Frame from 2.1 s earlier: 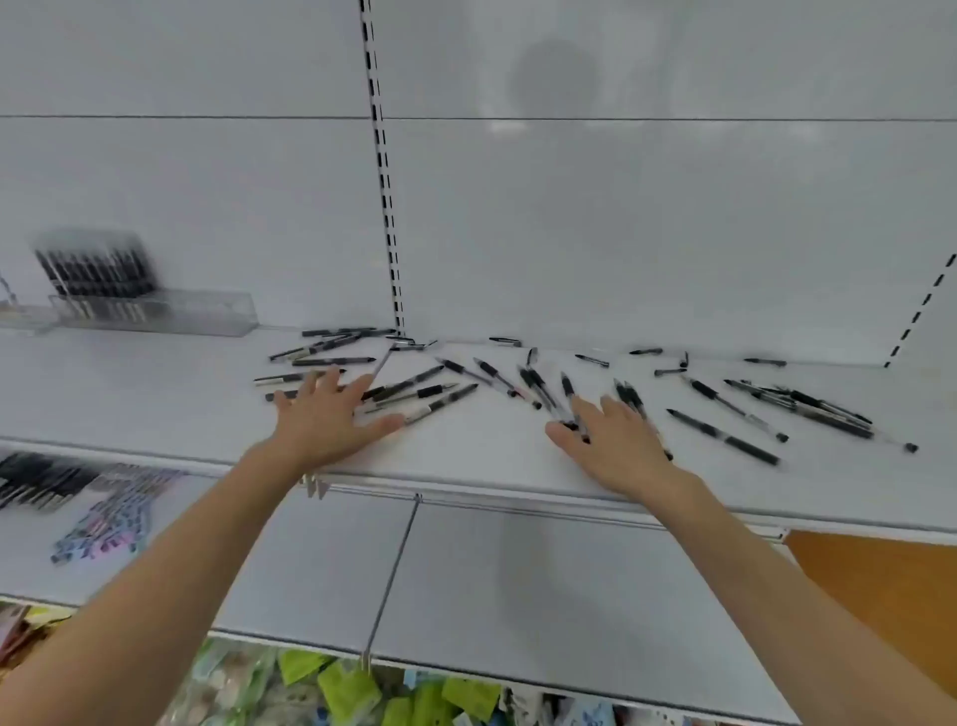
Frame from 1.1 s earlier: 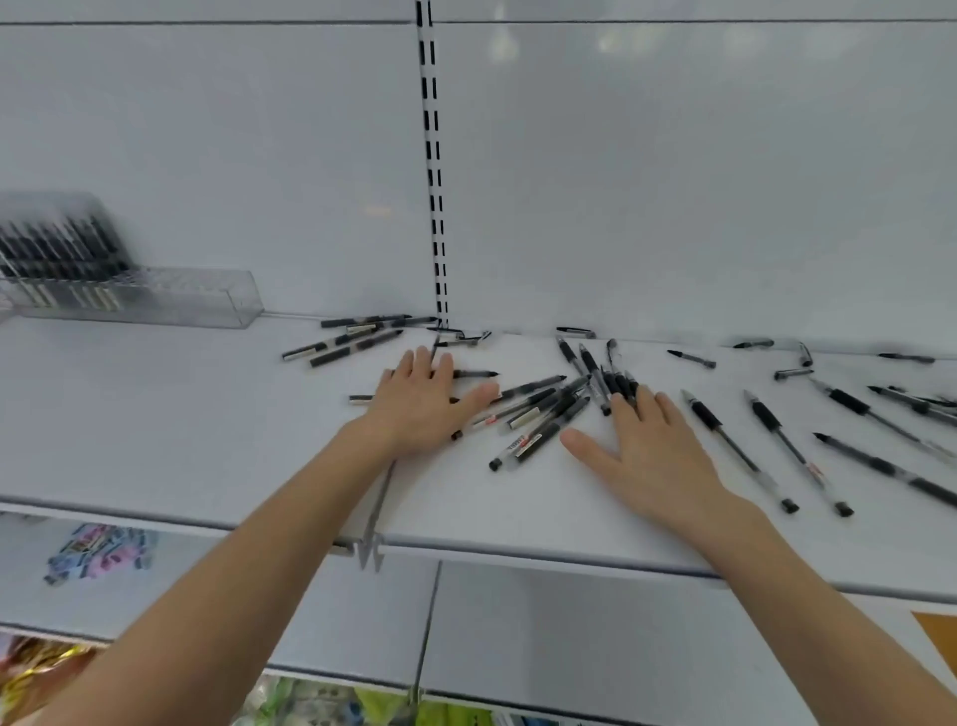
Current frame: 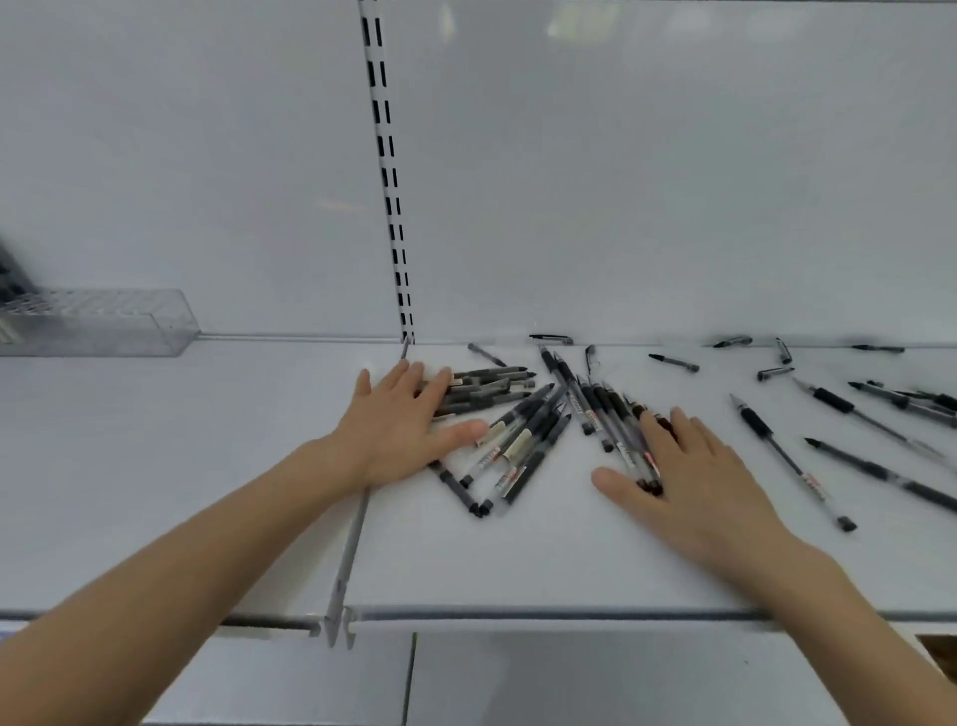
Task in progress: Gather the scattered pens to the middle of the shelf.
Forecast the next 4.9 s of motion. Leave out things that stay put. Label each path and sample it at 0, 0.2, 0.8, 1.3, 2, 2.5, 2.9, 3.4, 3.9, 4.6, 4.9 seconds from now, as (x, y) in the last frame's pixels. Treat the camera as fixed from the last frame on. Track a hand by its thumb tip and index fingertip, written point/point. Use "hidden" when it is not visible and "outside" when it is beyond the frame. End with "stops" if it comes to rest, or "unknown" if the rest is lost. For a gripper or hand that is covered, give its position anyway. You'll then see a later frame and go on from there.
bunch of black pens: (541, 419) (568, 415) (613, 415) (696, 415) (696, 426) (721, 419) (717, 423) (739, 422) (723, 419) stops
dark rollerball pen: (453, 484) (531, 494) (630, 511) (729, 533) (683, 535) (757, 515) (747, 512) (759, 518) (759, 518) (759, 518) (677, 546)
left hand: (488, 430)/(449, 367) (552, 393)/(501, 366) (649, 481)/(603, 392) (795, 448)/(703, 372) (652, 379)/(574, 399) (812, 444)/(696, 366) (780, 426)/(674, 362) (655, 356)/(574, 331) (627, 346)/(577, 327) (692, 351)/(637, 350) (688, 382)/(610, 369)
right hand: (595, 464)/(642, 400) (589, 434)/(634, 388) (653, 446)/(671, 398) (770, 438)/(767, 435) (906, 402)/(886, 392) (809, 418)/(812, 424) (800, 424)/(806, 388) (825, 416)/(801, 374) (808, 423)/(783, 369) (795, 423)/(787, 369) (793, 429)/(795, 374)

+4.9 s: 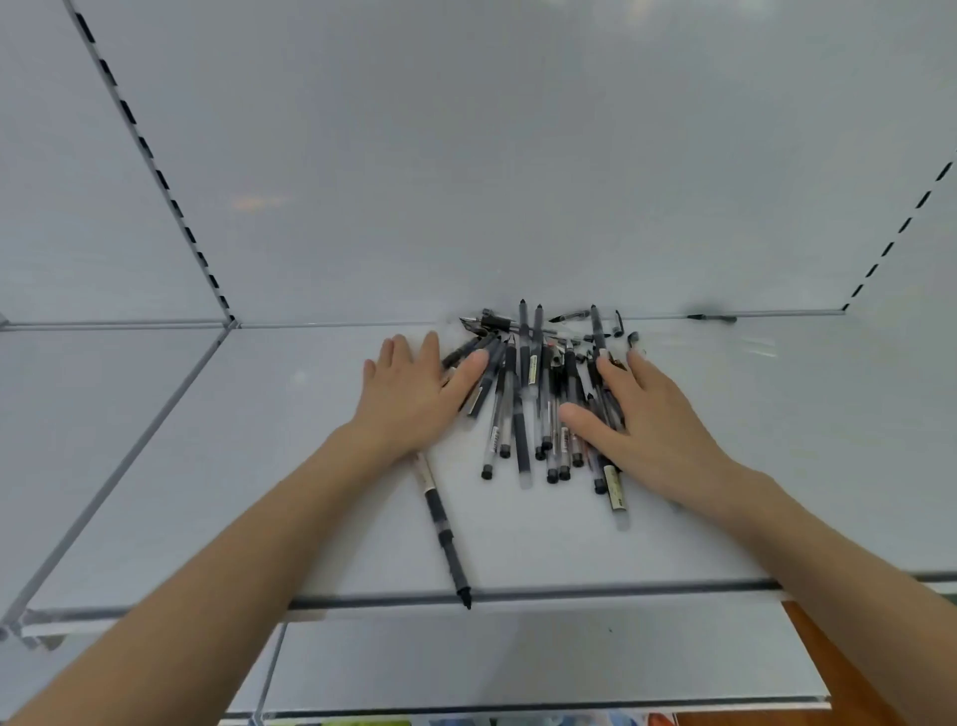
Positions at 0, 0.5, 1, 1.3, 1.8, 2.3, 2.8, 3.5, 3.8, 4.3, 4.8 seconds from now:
bunch of black pens: (546, 397) (557, 381) (561, 388) (577, 395) (573, 402) (594, 401) (606, 391) (626, 402) stops
dark rollerball pen: (443, 528) (481, 489) (516, 423) (536, 439) (513, 441) (527, 447) (543, 443) (576, 437) stops
left hand: (482, 359)/(434, 348) (422, 303)/(426, 345) (516, 395)/(452, 336) (599, 386)/(524, 327) (499, 313)/(447, 317) (568, 300)/(539, 321) (613, 409)/(539, 376) (510, 354)/(495, 337) (499, 348)/(489, 344) (479, 371)/(475, 352) (467, 379)/(468, 363)
right hand: (564, 405)/(598, 348) (450, 478)/(475, 402) (579, 388)/(622, 335) (588, 377)/(610, 343) (691, 312)/(696, 342) (613, 294)/(603, 312) (632, 393)/(645, 367) (670, 339)/(659, 326) (649, 343)/(650, 352) (601, 319)/(599, 330) (540, 348)/(575, 341)

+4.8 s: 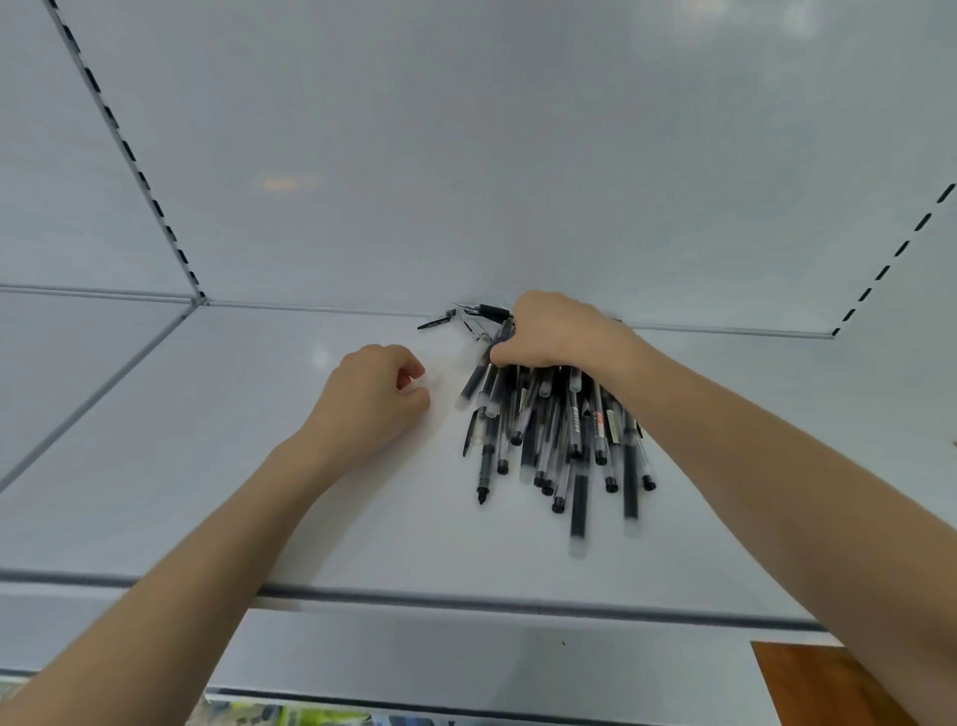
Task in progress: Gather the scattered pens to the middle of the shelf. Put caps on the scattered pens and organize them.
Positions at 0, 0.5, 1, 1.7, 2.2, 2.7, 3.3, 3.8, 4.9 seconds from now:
dark rollerball pen: hidden (588, 321) (587, 339) (587, 361) (590, 350) (594, 350) (601, 376) (544, 368) (287, 425)
clear pen cap: hidden (449, 311) (479, 303) (481, 327) (468, 326) (493, 333) (507, 345) (481, 312) (319, 376)
left hand: (414, 374)/(420, 358) (454, 319)/(454, 301) (477, 310)/(492, 288) (484, 334)/(502, 305) (498, 334)/(479, 317) (502, 341)/(496, 327) (524, 347)/(541, 335) (518, 335)/(504, 310) (160, 341)/(179, 328)
right hand: (495, 348)/(528, 344) (571, 316)/(579, 319) (578, 348)/(574, 355) (574, 366)/(570, 375) (586, 360)/(583, 371) (582, 357)/(583, 368) (585, 380)/(581, 393) (539, 369)/(533, 388) (378, 421)/(391, 426)

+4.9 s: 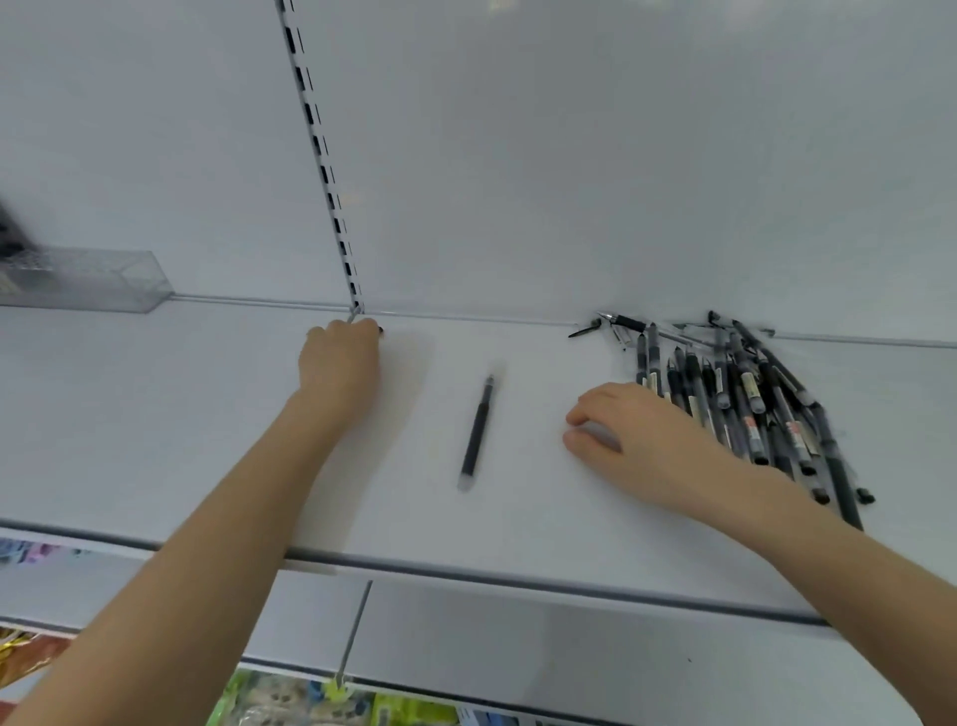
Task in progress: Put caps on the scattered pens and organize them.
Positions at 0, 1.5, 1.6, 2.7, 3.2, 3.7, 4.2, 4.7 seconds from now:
clear gel pen with black grip: hidden (700, 317) (740, 325) (829, 410) (476, 373) (482, 384) (488, 396) (488, 396)
pen cap with black clip: hidden (811, 319) (824, 325) (852, 384) (489, 340) (514, 340) stops
left hand: (348, 347)/(355, 335) (620, 309)/(620, 310) (650, 317)/(652, 319) (752, 417)/(790, 393) (440, 394)/(447, 363) (559, 365)/(548, 368) (629, 360)/(603, 367) (641, 321)/(646, 320)
right hand: (564, 426)/(567, 431) (835, 318)/(818, 322) (854, 318)/(840, 331) (858, 377)/(861, 390) (753, 379)/(741, 391) (664, 322)/(669, 336) (646, 337)/(692, 341) (725, 287)/(719, 296)

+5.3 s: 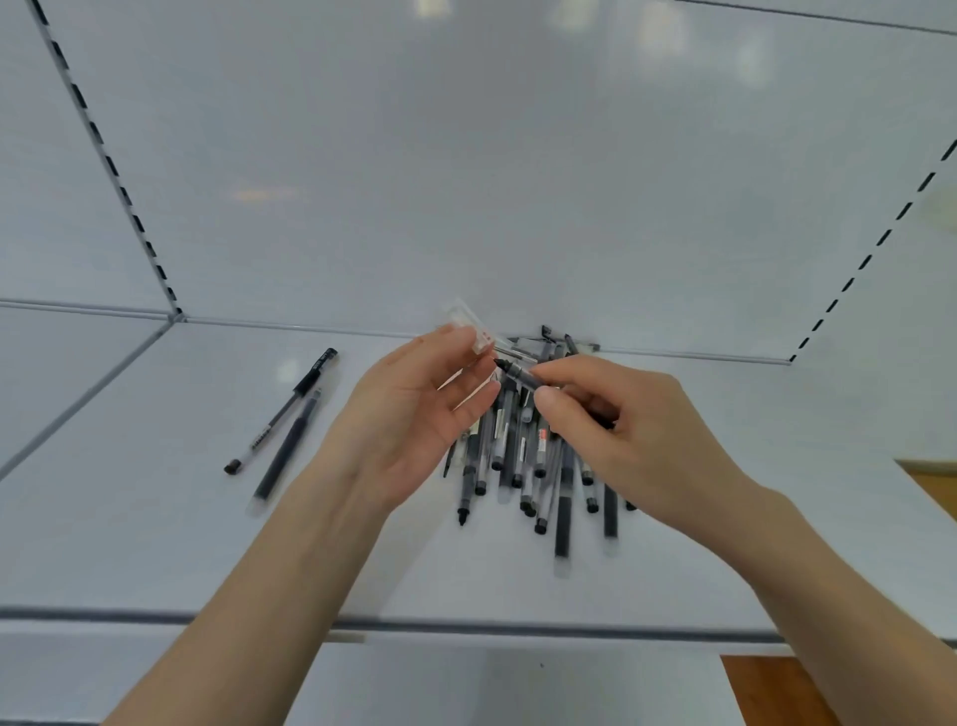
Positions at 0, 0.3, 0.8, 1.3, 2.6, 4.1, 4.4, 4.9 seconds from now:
dark rollerball pen: (550, 394) (565, 395) (575, 402) (620, 363) (484, 402) hidden hidden (279, 426)
clear pen cap: (471, 326) (497, 328) (508, 332) (519, 349) (430, 336) hidden hidden (315, 384)
dark rollerball pen: (458, 384) (458, 384) (458, 384) (458, 384) (458, 384) (399, 422) (397, 390) (483, 380)
left hand: (478, 336)/(474, 329) (510, 352)/(496, 313) (511, 337)/(501, 295) (526, 365)/(530, 337) (455, 348)/(439, 319) (380, 422)/(367, 428) (376, 400)/(380, 402) (451, 395)/(489, 380)
right hand: (535, 393)/(517, 404) (551, 393)/(535, 409) (563, 394)/(562, 436) (599, 363)/(582, 373) (485, 397)/(475, 401) (426, 361)/(440, 361) (476, 300)/(472, 310) (587, 332)/(573, 322)

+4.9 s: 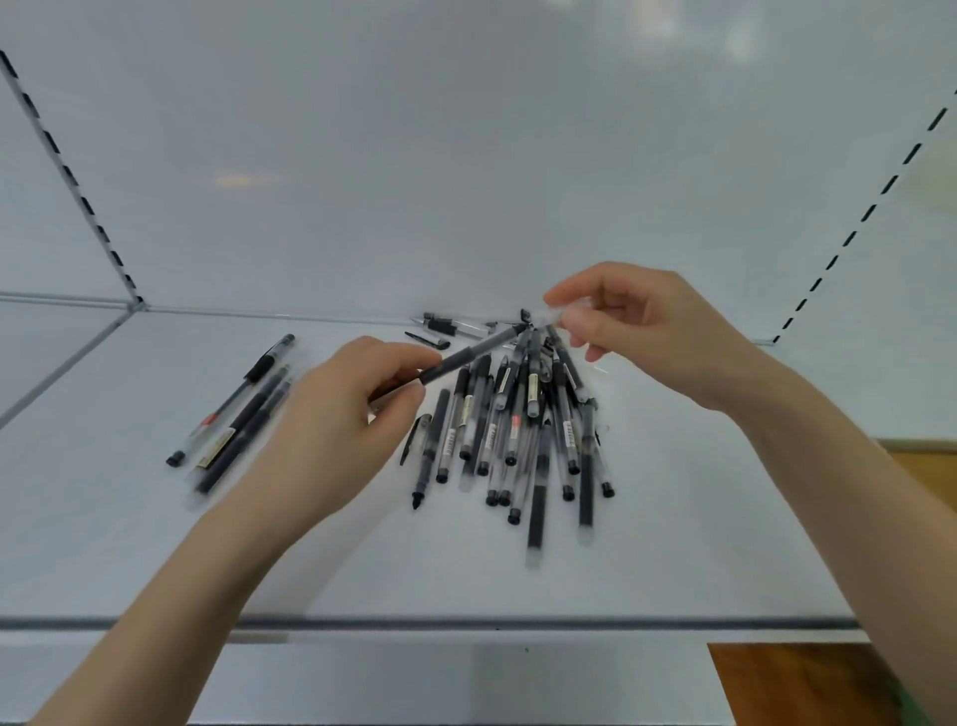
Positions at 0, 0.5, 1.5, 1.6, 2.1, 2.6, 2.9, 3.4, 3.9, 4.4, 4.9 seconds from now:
dark rollerball pen: (446, 367) (457, 373) (298, 418) (298, 418) (298, 418) hidden hidden hidden hidden hidden hidden
clear pen cap: (550, 317) (531, 339) (346, 366) (346, 366) (346, 366) hidden hidden hidden hidden hidden hidden
dark rollerball pen: (429, 448) (429, 448) (429, 448) (429, 448) (404, 453) (435, 467) (420, 478) (427, 497) (549, 332) (557, 382) (515, 414)
clear pen cap: hidden hidden hidden hidden hidden hidden hidden (407, 349) (407, 319) (436, 350) (429, 379)
pen cap with black clip: (414, 437) hidden hidden (411, 434) (357, 493) (341, 473) (341, 473) (341, 473) (341, 473) (341, 473) hidden
left hand: (418, 383)/(455, 366) (438, 381)/(467, 383) (429, 412)/(416, 409) (445, 419)/(430, 403) (404, 423)/(394, 429) (385, 347)/(391, 340) (409, 363)/(410, 370) (408, 344)/(403, 339) (410, 320)/(429, 298) (451, 359)/(465, 335) (478, 389)/(481, 371)
right hand: (560, 314)/(545, 304) (530, 340)/(513, 336) (481, 388)/(477, 396) (463, 387)/(459, 392) (421, 419)/(404, 414) (444, 420)/(433, 416) (429, 453)/(414, 456) (426, 477)/(408, 474) (541, 336)/(529, 352) (553, 382)/(539, 404) (504, 407)/(506, 443)

